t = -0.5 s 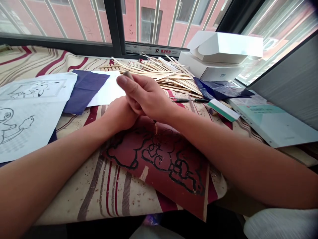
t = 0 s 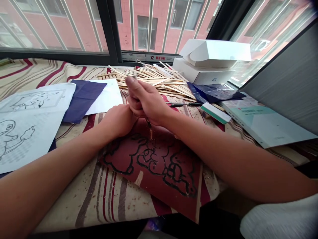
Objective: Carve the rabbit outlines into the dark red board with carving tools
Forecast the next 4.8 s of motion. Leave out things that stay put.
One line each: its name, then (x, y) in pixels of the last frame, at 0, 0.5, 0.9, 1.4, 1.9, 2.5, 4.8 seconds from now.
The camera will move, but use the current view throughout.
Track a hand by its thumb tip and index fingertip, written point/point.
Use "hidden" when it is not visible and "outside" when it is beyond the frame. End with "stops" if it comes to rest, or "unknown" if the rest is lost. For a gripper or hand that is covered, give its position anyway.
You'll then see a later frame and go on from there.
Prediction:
wooden-handled carving knife: (143, 106) (150, 95) (146, 103) (142, 104) (142, 106) (146, 102) (136, 109)
right hand: (119, 66)/(136, 96) (128, 57)/(146, 93) (122, 71)/(141, 97) (121, 79)/(133, 95) (119, 84)/(129, 98) (123, 69)/(141, 92) (111, 84)/(133, 100)

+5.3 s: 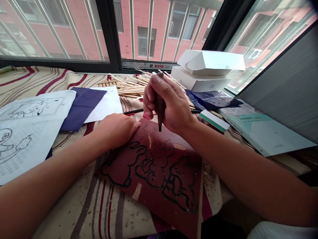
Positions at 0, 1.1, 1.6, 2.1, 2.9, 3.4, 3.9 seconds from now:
wooden-handled carving knife: (160, 104) (160, 104) (163, 119) (174, 115) (153, 106) (144, 115) (142, 118)
right hand: (154, 59)/(156, 98) (150, 88)/(163, 108) (161, 109)/(171, 122) (165, 105)/(184, 116) (146, 57)/(154, 101) (122, 77)/(142, 109) (111, 88)/(139, 113)

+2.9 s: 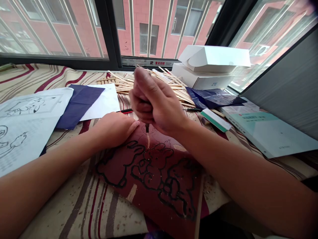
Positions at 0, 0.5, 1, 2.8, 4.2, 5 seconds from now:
dark red board with rabbit outlines: (151, 173) (152, 175) (152, 174) hidden (153, 165) (154, 163)
wooden-handled carving knife: (144, 103) (136, 112) (134, 116) (142, 113) (161, 160) (173, 152)
left hand: (136, 123)/(127, 132) (133, 123)/(130, 126) (135, 122)/(134, 125) unknown
right hand: (130, 46)/(147, 98) (107, 70)/(135, 106) (97, 83)/(132, 111) (117, 72)/(139, 108) (168, 167)/(156, 150) (167, 151)/(163, 148)

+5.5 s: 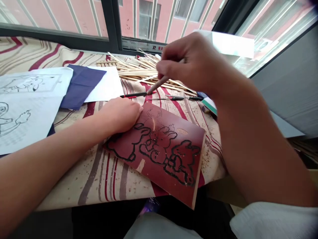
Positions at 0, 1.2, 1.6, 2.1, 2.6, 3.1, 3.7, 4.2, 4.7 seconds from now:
dark red board with rabbit outlines: (157, 149) (155, 154) (155, 154) (155, 154) (151, 154) (153, 154) (153, 154) stops
wooden-handled carving knife: (165, 78) (152, 90) (151, 89) (151, 92) (150, 91) (145, 94) (143, 94) (153, 91) (142, 95)
left hand: (141, 108)/(130, 115) (135, 111)/(130, 119) (135, 112)/(131, 121) (134, 112)/(130, 121) (136, 110)/(132, 119) (134, 110)/(133, 115) (132, 113)/(129, 117) (130, 113)/(127, 121) (128, 114)/(126, 119)
right hand: (156, 69)/(163, 78) (142, 38)/(144, 77) (132, 41)/(145, 78) (129, 45)/(148, 80) (129, 44)/(145, 81) (113, 55)/(134, 86) (112, 66)/(136, 88) (131, 44)/(150, 82) (112, 59)/(137, 87)

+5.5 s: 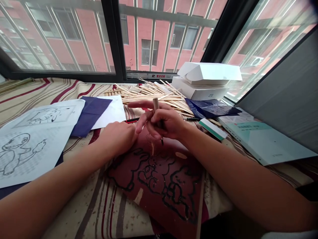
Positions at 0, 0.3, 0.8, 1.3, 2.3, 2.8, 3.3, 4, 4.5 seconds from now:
wooden-handled carving knife: (158, 121) (157, 121) (152, 123) (148, 127) (147, 124) (145, 125) (148, 126) (150, 126) (152, 124)
left hand: (138, 129)/(131, 135) (139, 132)/(131, 141) (138, 133)/(131, 140) (135, 136)/(130, 145) (137, 135)/(132, 143) (134, 137)/(132, 144) (137, 135)/(133, 141) (136, 136)/(132, 142) (139, 134)/(131, 142)
right hand: (154, 121)/(130, 107) (154, 123)/(133, 110) (139, 111)/(134, 116) (138, 108)/(134, 119) (136, 92)/(140, 118) (133, 94)/(139, 121) (137, 95)/(145, 115) (141, 93)/(149, 114) (142, 96)/(150, 111)

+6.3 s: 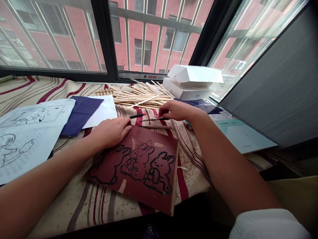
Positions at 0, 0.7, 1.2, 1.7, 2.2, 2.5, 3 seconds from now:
dark red board with rabbit outlines: (137, 165) (136, 166) (137, 149) (144, 157) stops
thin metal carving tool with dark handle: (159, 119) (156, 117) (151, 105) (155, 157) (149, 155) (149, 154) (147, 148)
left hand: (128, 126)/(126, 127) (128, 123)/(122, 125) (120, 119)/(114, 125) (120, 125)/(117, 126) (119, 126)/(118, 126) stops
right hand: (165, 119)/(161, 120) (163, 118)/(161, 117) (149, 107)/(145, 107) (168, 164)/(155, 157) (162, 165)/(149, 157) (159, 162)/(149, 154) (153, 154)/(145, 150)

